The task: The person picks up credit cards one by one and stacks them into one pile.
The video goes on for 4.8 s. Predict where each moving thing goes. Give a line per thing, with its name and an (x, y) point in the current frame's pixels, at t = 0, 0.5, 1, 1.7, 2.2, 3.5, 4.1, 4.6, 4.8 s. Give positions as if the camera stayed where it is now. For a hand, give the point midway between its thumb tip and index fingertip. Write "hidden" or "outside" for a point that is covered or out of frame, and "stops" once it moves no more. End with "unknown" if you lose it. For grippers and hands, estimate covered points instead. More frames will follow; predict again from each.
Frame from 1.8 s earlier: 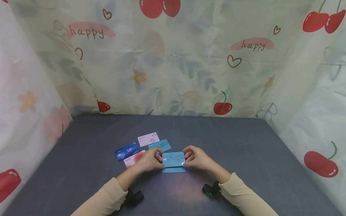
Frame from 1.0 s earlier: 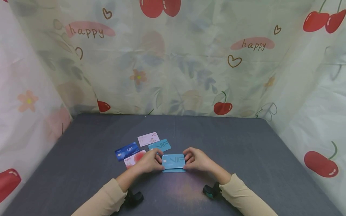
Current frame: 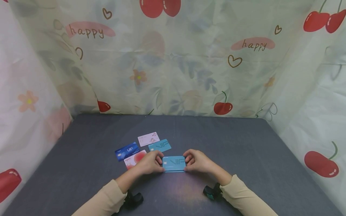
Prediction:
right hand: (183, 161) (184, 162) (184, 162) (183, 163) (183, 162) (183, 163) (184, 160) (182, 153) (180, 150)

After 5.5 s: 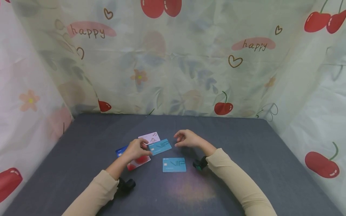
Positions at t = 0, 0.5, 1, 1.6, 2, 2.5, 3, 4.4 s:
teal VIP card: (160, 147) (160, 147) (159, 147) (159, 147) (160, 147) (161, 146) (163, 144) (167, 144)
left hand: (151, 147) (152, 148) (152, 148) (152, 148) (153, 148) (153, 148) (155, 145) (158, 143)
right hand: (175, 141) (171, 141) (169, 142) (169, 143) (169, 142) (170, 142) (172, 141) (176, 142)

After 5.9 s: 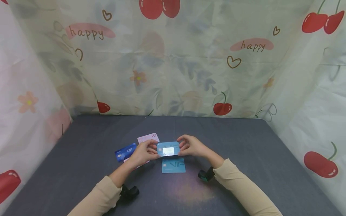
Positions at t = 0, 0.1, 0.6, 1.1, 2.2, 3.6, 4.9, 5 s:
teal VIP card: (168, 149) (168, 149) (169, 151) (170, 152) (172, 157) (173, 161) stops
left hand: (159, 148) (160, 148) (160, 150) (161, 152) (163, 156) (164, 160) stops
right hand: (178, 146) (178, 146) (178, 148) (180, 150) (181, 154) (183, 159) stops

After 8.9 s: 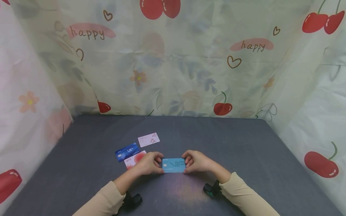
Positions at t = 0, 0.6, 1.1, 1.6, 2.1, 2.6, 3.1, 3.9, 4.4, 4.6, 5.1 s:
left hand: (165, 162) (161, 157) (155, 153) (146, 145) (139, 141) (139, 140) (141, 140) stops
right hand: (183, 163) (183, 155) (178, 151) (174, 144) (167, 138) (163, 136) (157, 136) stops

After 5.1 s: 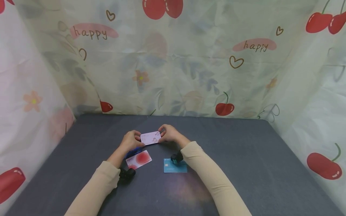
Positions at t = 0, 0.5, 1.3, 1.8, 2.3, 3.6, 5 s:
pale pink illustrated card: (151, 138) (152, 138) (155, 138) (157, 140) (159, 140) (164, 145) (170, 150)
left hand: (144, 139) (145, 138) (147, 139) (149, 139) (150, 140) (155, 144) (160, 149)
right hand: (160, 135) (162, 135) (164, 136) (167, 137) (168, 138) (174, 142) (179, 147)

